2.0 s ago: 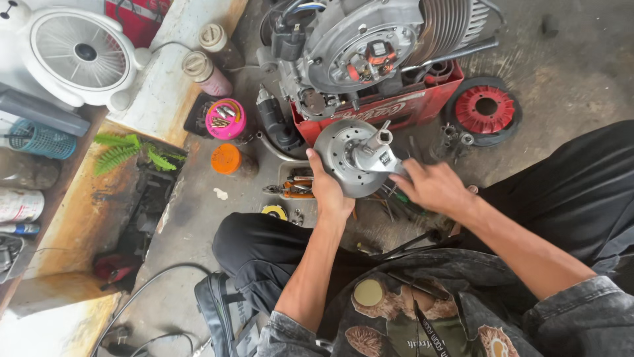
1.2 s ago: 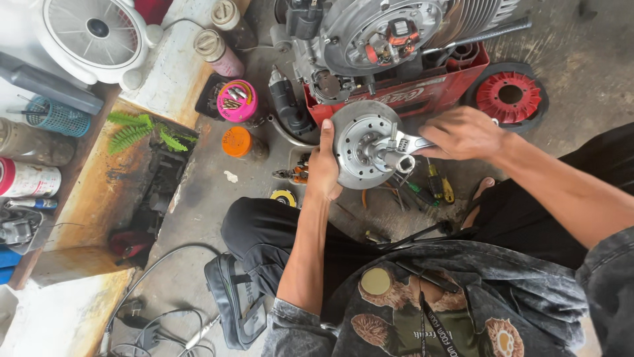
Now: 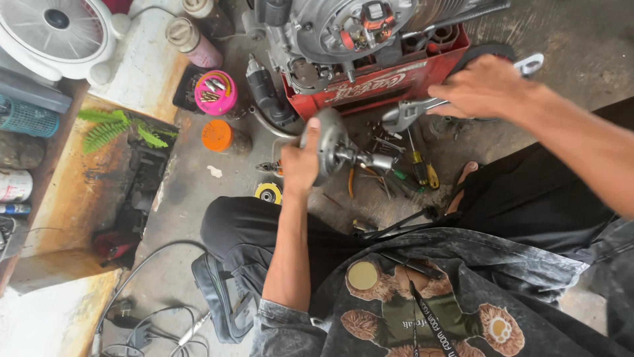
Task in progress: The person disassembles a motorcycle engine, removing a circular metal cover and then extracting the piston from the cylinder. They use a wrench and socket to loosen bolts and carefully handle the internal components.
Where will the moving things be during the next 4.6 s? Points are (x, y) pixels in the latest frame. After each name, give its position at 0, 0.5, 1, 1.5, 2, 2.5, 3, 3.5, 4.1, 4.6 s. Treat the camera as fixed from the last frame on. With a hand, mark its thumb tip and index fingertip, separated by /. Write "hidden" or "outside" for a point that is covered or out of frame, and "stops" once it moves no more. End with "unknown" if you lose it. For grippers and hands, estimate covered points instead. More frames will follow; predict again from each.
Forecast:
round silver metal flywheel: (326, 147) (322, 138) (328, 131) (340, 131) (344, 129) (344, 128) (347, 125) (352, 129) (341, 133) (316, 131)
silver adjustable wrench: (462, 93) (388, 182) (385, 184) stops
flywheel puller with chrome socket: (367, 159) (357, 130) (368, 122) (388, 143) (384, 143) (382, 137) (384, 145) (381, 149) (387, 143) (361, 132)
left hand: (317, 123)/(320, 156) (285, 109)/(308, 131) (292, 106)/(317, 126) (329, 125)/(333, 155) (334, 125)/(339, 150) (335, 124)/(341, 150) (340, 125)/(341, 151) (343, 127)/(345, 150) (335, 128)/(336, 153) (308, 130)/(318, 157)
right hand: (437, 116)/(449, 92) (378, 188)/(381, 181) (382, 185)/(382, 183) (384, 110)/(379, 116) (377, 132)/(377, 147) (378, 138)/(380, 143) (377, 135)/(375, 148) (371, 141)/(384, 151) (380, 116)/(380, 127) (377, 190)/(372, 180)

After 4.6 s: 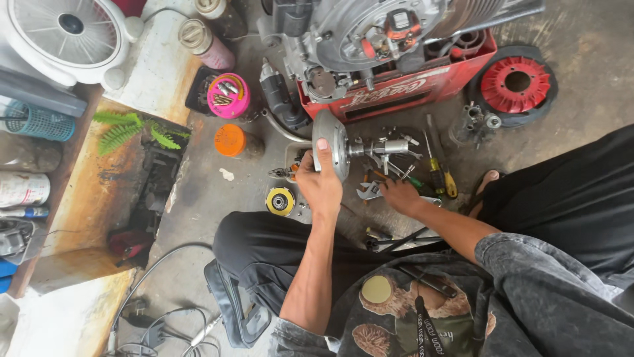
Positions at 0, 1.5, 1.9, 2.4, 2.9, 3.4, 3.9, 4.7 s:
round silver metal flywheel: (331, 146) (347, 140) (344, 140) (347, 139) (340, 136) (349, 135) stops
silver adjustable wrench: (398, 195) (459, 173) (438, 177) (436, 172) (426, 189) (450, 168) (457, 170) (459, 185)
flywheel puller with chrome socket: (378, 148) (380, 155) (374, 153) (376, 150) (388, 138) (381, 146) stops
left hand: (322, 145)/(332, 172) (350, 148)/(345, 164) (358, 148)/(348, 161) (363, 148)/(349, 158) (347, 147)/(345, 159) (364, 153)/(352, 159) (368, 154)/(352, 159) (370, 158)/(355, 161)
right hand: (389, 197)/(384, 186) (422, 162)/(413, 158) (407, 167)/(412, 171) (404, 161)/(420, 182) (403, 186)/(414, 196) (412, 159)/(434, 178) (398, 154)/(416, 165) (398, 166)/(416, 169)

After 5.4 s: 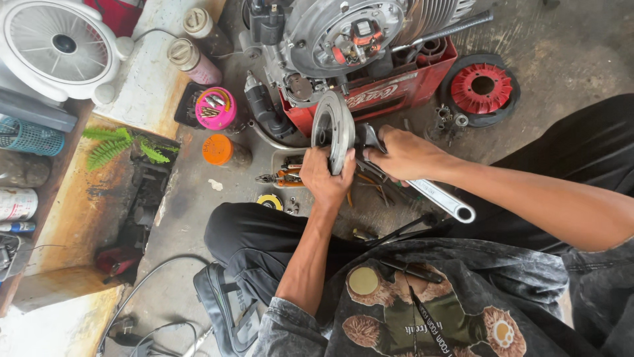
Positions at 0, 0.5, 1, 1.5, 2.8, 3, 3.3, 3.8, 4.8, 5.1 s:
round silver metal flywheel: (334, 130) (336, 129) (334, 128) (334, 129) (323, 132) (313, 134) (317, 148) (328, 149) (317, 145) (321, 150)
silver adjustable wrench: (414, 178) (418, 178) (416, 179) (419, 179) (400, 184) (389, 184) (379, 164) (395, 146) (392, 195) (388, 192)
flywheel puller with chrome socket: hidden hidden hidden hidden (367, 130) (363, 123) (350, 121) (359, 127) (352, 126) (365, 135)
left hand: (353, 151)/(334, 155) (357, 148)/(337, 153) (353, 146)/(336, 151) (355, 146)/(336, 151) (324, 145)/(329, 156) (308, 141)/(324, 152) (287, 139)/(313, 142) (286, 140)/(312, 139) (283, 131)/(306, 139) (293, 144)/(312, 151)
right hand: (367, 155)/(381, 154) (372, 158)/(385, 153) (369, 152)/(381, 153) (372, 153)/(385, 145) (364, 161)/(371, 153) (370, 166)/(369, 150) (367, 163)/(363, 153) (384, 151)/(382, 135) (376, 196)/(375, 194) (374, 157)/(379, 163)

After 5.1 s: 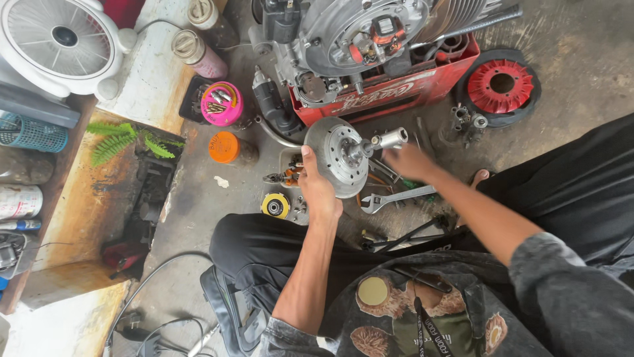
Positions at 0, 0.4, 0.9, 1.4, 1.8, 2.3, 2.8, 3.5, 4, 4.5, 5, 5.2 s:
round silver metal flywheel: (336, 157) (355, 157) (356, 154) (357, 154) (357, 155) (359, 154) (357, 153) (356, 154) (358, 154) (353, 153) (348, 150) (347, 151)
flywheel puller with chrome socket: (382, 142) (397, 157) (394, 157) (396, 158) (394, 158) (397, 158) (397, 157) (394, 157) (395, 159) (396, 157) stops
left hand: (307, 150)/(325, 156) (338, 145)/(351, 170) (341, 146)/(348, 173) (343, 147)/(351, 172) (344, 146)/(351, 171) (347, 149)/(352, 174) (344, 147)/(350, 172) (344, 147)/(350, 173) (346, 147)/(351, 173) (342, 146)/(350, 171) (336, 147)/(344, 171) (332, 146)/(341, 171)
right hand: (388, 161)/(393, 166) (389, 157)/(390, 140) (389, 166)/(393, 153) (390, 165)/(392, 155) (386, 166)/(392, 152) (393, 168)/(397, 157) (390, 165)/(392, 153) (388, 166)/(393, 151) (395, 167)/(400, 157) (403, 144)/(410, 131) (420, 152)/(415, 159) (424, 141)/(417, 157)

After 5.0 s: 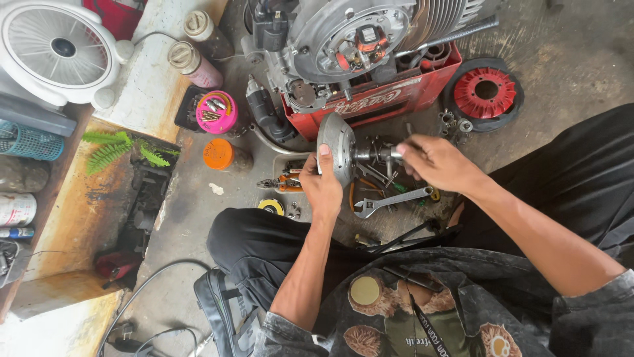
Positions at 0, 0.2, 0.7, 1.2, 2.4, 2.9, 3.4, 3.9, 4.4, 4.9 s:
round silver metal flywheel: (336, 151) (334, 151) (343, 149) (354, 153) (358, 155) (356, 155) (355, 154) (355, 152) (347, 152) (305, 155)
flywheel puller with chrome socket: (380, 154) (383, 154) (384, 160) (383, 166) (385, 166) (383, 166) (382, 165) (382, 166) (391, 151) (386, 153)
left hand: (324, 147)/(332, 171) (320, 146)/(329, 171) (333, 151)/(338, 172) (345, 154)/(348, 171) (349, 155)/(351, 171) (346, 154)/(348, 173) (345, 153)/(347, 172) (342, 153)/(344, 175) (320, 148)/(326, 171) (277, 143)/(293, 157)
right hand: (405, 152)/(400, 159) (408, 141)/(402, 158) (392, 142)/(389, 143) (373, 173)/(378, 170) (377, 170)/(378, 176) (373, 174)/(380, 176) (378, 173)/(382, 172) (378, 171)/(378, 181) (385, 163)/(384, 159) (383, 167)/(389, 158)

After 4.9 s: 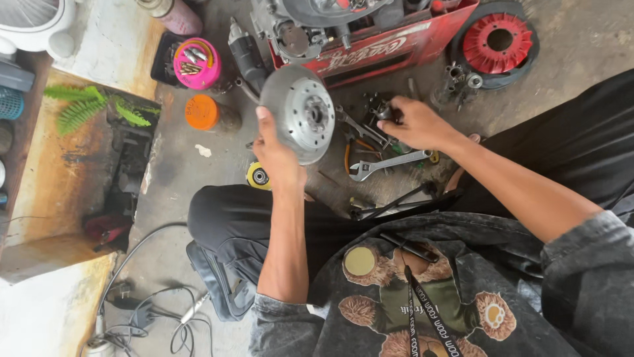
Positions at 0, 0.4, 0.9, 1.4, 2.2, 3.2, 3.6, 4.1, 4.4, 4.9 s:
round silver metal flywheel: (297, 114) (268, 124) (295, 117) (332, 122) (382, 145) (283, 135) (287, 134) (287, 135) (286, 136) (295, 147)
flywheel puller with chrome socket: (386, 111) (351, 160) (341, 175) (336, 170) stops
left hand: (263, 99)/(284, 116) (219, 111)/(248, 122) (240, 114)/(267, 99) (292, 98)/(308, 109) (405, 172)/(391, 156) (268, 133)/(258, 142) (275, 139)/(264, 149) (277, 142)/(267, 156) (279, 144)/(268, 156) (275, 150)/(262, 164)
right hand: (384, 127)/(390, 117) (341, 159)/(352, 149) (328, 154)/(331, 142) (377, 87)/(370, 92) (395, 122)/(386, 119) (293, 122)/(295, 102) (297, 124)/(297, 105) (293, 121)/(293, 106) (293, 123)/(291, 108) (355, 119)/(350, 113)

